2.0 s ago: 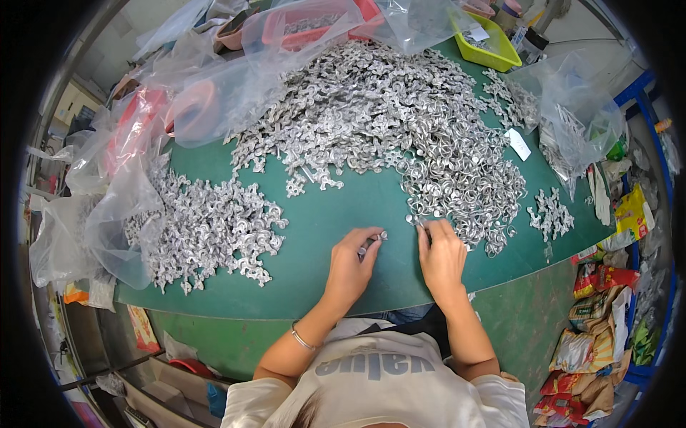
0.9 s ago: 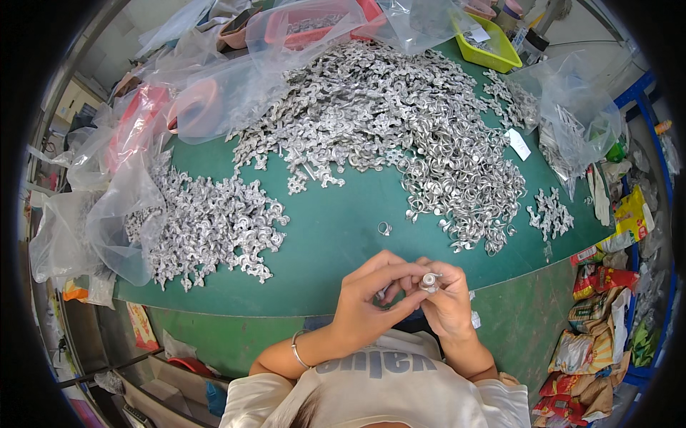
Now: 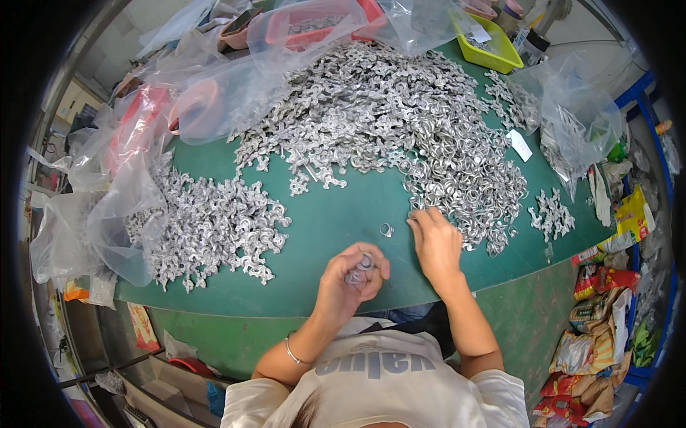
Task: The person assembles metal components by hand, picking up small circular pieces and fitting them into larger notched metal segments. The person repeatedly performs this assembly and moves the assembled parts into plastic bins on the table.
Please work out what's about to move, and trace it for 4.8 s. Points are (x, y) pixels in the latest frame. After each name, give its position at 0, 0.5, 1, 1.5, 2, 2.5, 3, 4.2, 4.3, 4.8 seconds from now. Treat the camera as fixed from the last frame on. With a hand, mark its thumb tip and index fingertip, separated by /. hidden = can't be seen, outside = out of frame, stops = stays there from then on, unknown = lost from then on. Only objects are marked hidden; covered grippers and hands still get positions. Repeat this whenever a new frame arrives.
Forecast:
handful of silver rings: (355, 276) hidden hidden hidden (382, 265) (384, 253) (385, 273) (374, 285) stops
silver ring with round face: hidden hidden hidden hidden (410, 246) (397, 239) hidden (367, 251) stops
silver ring with round face: hidden (435, 219) (430, 225) (413, 233) (429, 249) (440, 247) (425, 259) (411, 273) stops
left hand: (361, 251)/(376, 258) (391, 261)/(400, 250) (394, 258)/(394, 241) (403, 257)/(402, 235) (414, 260)/(408, 239) (404, 244)/(403, 222) (417, 272)/(421, 246) (407, 283)/(409, 258) stops
right hand: (413, 225)/(415, 213) (440, 229)/(440, 225) (438, 234)/(439, 222) (423, 239)/(422, 231) (434, 244)/(428, 237) (447, 249)/(439, 244) (430, 259)/(415, 256) (420, 270)/(401, 271) (420, 271)/(400, 272) (417, 277)/(400, 274)

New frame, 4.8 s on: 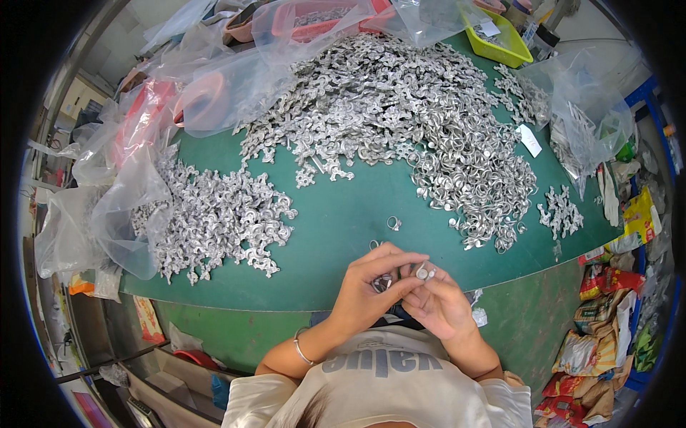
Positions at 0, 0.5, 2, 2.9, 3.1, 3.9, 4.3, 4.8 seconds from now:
handful of silver rings: (383, 282) (403, 285) (411, 301) (385, 274) (379, 272) hidden hidden hidden
silver ring with round face: (422, 273) (449, 277) (461, 299) (428, 269) (421, 266) (359, 240) (348, 231) (341, 230)
left hand: (411, 280)/(420, 256) (436, 288)/(450, 263) (447, 311)/(452, 302) (415, 276)/(420, 269) (411, 269)/(418, 265) (355, 241)/(358, 242) (343, 236)/(346, 237) (337, 235)/(342, 235)
right hand: (426, 273)/(408, 269) (446, 279)/(437, 276) (460, 294)/(467, 285) (435, 268)/(438, 263) (428, 265)/(431, 260) (363, 38)/(338, 18) (327, 32)/(327, 33) (320, 31)/(326, 36)

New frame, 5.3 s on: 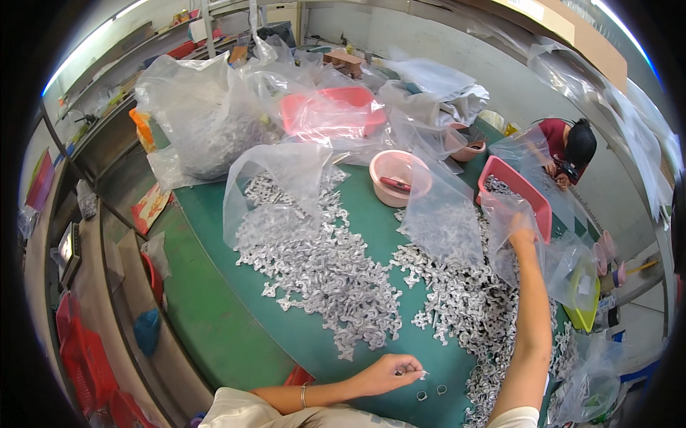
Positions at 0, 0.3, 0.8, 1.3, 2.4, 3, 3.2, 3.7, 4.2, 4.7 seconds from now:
silver ring with round face: (442, 389) (442, 389) (442, 389) (442, 389) (442, 389) (442, 389) (445, 387) (456, 413) (461, 418) (459, 419)
silver ring with round face: (423, 374) (425, 376) (426, 386) (423, 385) hidden hidden hidden (450, 415) (454, 422) (452, 424)
silver ring with round face: hidden (518, 225) (537, 303) (526, 293) (497, 348) hidden hidden hidden hidden hidden
left hand: (421, 376)/(420, 374) (422, 379)/(424, 378) (423, 386)/(422, 385) (421, 384)/(421, 383) (457, 363)/(461, 353) (421, 352)/(429, 348) (426, 366)/(434, 364) (443, 418)/(455, 409) (443, 424)/(461, 411) (441, 426)/(459, 414)
right hand: (510, 223)/(513, 220) (523, 225)/(518, 225) (537, 306)/(533, 298) (526, 288)/(518, 282) (493, 353)/(503, 344) (470, 370)/(474, 359) (440, 397)/(446, 389) (449, 419)/(451, 414) (452, 425)/(459, 421) (451, 426)/(459, 423)

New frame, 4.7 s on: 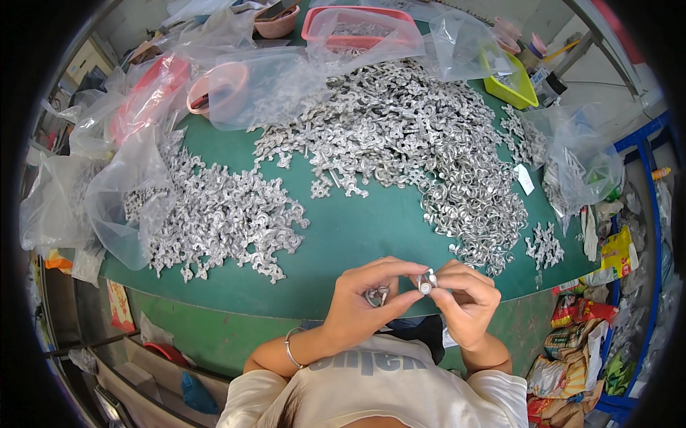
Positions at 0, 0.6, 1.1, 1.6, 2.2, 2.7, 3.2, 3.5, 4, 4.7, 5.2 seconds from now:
silver ring with round face: (431, 276) (570, 269) (500, 274) (497, 293) (489, 289) (481, 290) (576, 247) hidden hidden hidden hidden
handful of silver rings: (376, 296) (361, 273) (449, 293) (450, 296) (450, 302) (443, 303) (431, 288) (405, 281) (406, 287) (409, 298) (416, 302)
silver ring with round face: (387, 263) (387, 263) (387, 263) (387, 263) (387, 263) (387, 263) (387, 263) (386, 264) (385, 264) (452, 290) (458, 293)
silver ring with round face: (424, 287) (467, 285) (494, 282) (489, 293) (485, 297) (480, 299) hidden hidden hidden hidden hidden
left hand: (415, 297)/(423, 271) (387, 268)/(388, 249) (477, 296)/(482, 270) (480, 299)/(488, 287) (481, 306)/(486, 283) (476, 307)/(474, 290) (453, 292)/(456, 271) (427, 280)/(429, 264) (382, 273)/(384, 253) (440, 298)/(451, 274) (444, 301)/(460, 276)
right hand: (428, 289)/(433, 282) (567, 268)/(566, 268) (497, 286)/(503, 282) (481, 302)/(491, 295) (485, 298)/(491, 291) (487, 294)/(492, 288) (574, 252)/(573, 252) (575, 247)/(578, 246) (407, 276)/(409, 259) (448, 297)/(451, 282) (457, 301)/(458, 285)

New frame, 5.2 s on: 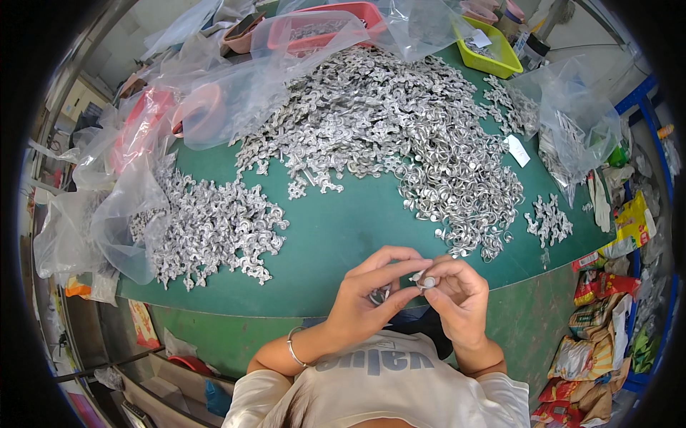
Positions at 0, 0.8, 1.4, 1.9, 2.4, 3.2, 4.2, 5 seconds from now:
handful of silver rings: (379, 295) (388, 301) (387, 299) (386, 299) (386, 291) (395, 279) (396, 273) (414, 289)
silver ring with round face: (427, 282) (433, 283) (435, 283) (434, 282) (437, 280) (587, 226) (588, 218) (588, 218)
silver ring with round face: hidden hidden hidden hidden hidden hidden (488, 233) (446, 280)
left hand: (413, 292)/(426, 263) (419, 293)/(436, 267) (421, 292)/(432, 269) (417, 291)/(430, 267) (417, 290)/(429, 265) (418, 276)/(426, 253) (419, 275)/(424, 258) (441, 294)/(451, 245)
right hand: (427, 292)/(426, 274) (438, 288)/(432, 280) (434, 286)/(433, 284) (433, 285)/(429, 280) (434, 287)/(430, 279) (582, 229)/(580, 227) (485, 238)/(491, 230) (446, 279)/(449, 269)

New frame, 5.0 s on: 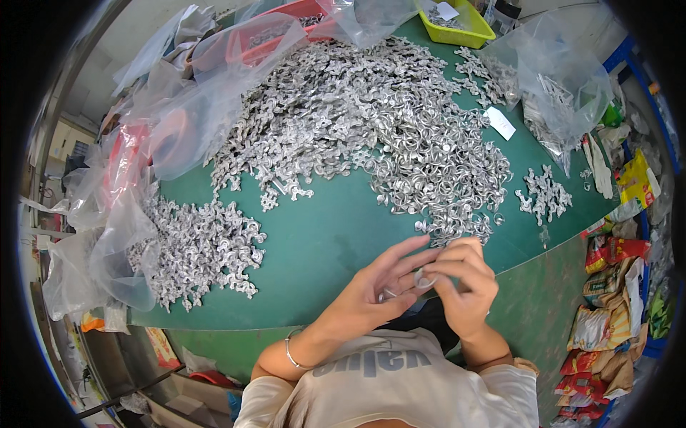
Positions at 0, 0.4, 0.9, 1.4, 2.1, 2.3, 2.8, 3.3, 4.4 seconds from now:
handful of silver rings: (388, 293) (384, 279) (385, 274) (378, 273) (403, 277) (408, 279) (412, 283) (410, 283) (410, 274)
silver ring with round face: (424, 279) (434, 264) (428, 264) (426, 280) (407, 292) (418, 295) (413, 298) (411, 301) (416, 291)
left hand: (418, 296)/(426, 241) (409, 280)/(414, 247) (378, 258)/(400, 233) (363, 248)/(404, 232) (366, 259)/(410, 239) (393, 276)/(409, 246) (391, 282)/(402, 266) (390, 280)/(403, 267) (403, 290)/(408, 262)
right hand: (425, 278)/(426, 268) (448, 259)/(434, 272) (438, 260)/(422, 269) (434, 273)/(426, 267) (410, 284)/(403, 275) (420, 282)/(408, 274) (419, 287)/(411, 277) (417, 291)/(412, 277) (423, 277)/(418, 267)

